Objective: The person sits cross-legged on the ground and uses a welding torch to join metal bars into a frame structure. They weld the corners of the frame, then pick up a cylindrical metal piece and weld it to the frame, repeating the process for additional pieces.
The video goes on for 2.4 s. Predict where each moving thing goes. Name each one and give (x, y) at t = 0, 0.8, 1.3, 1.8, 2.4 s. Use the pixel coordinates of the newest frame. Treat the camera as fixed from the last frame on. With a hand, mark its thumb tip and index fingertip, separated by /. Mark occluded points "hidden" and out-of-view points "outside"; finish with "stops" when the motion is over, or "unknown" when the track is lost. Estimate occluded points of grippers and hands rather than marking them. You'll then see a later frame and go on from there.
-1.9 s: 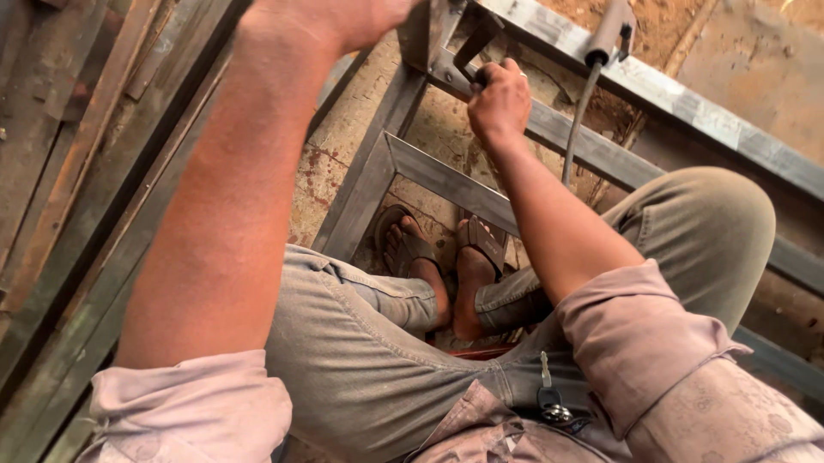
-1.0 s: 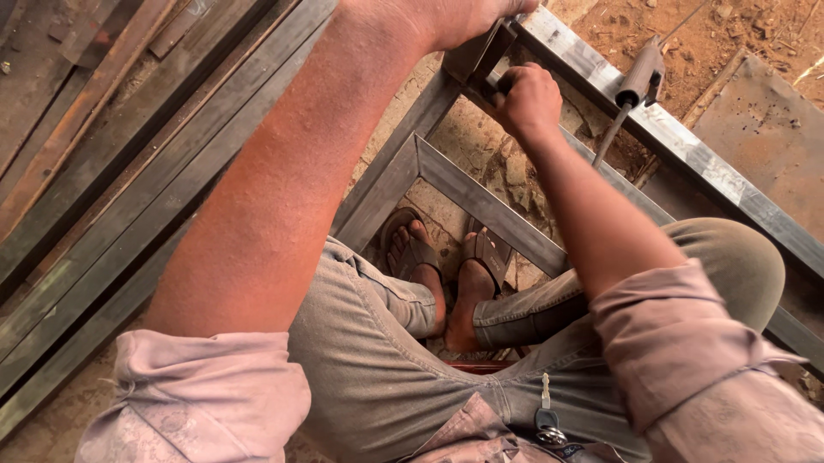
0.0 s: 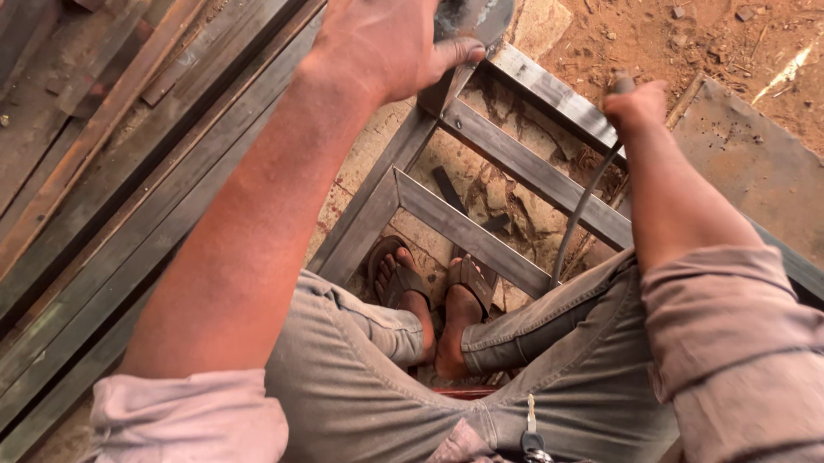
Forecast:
welding electrode holder: (622, 87) (516, 262) (376, 285) (368, 246) (363, 249)
right hand: (611, 106)/(649, 92) (549, 333)/(549, 304) (407, 332)/(411, 296) (394, 286)/(398, 263) (388, 287)/(393, 264)

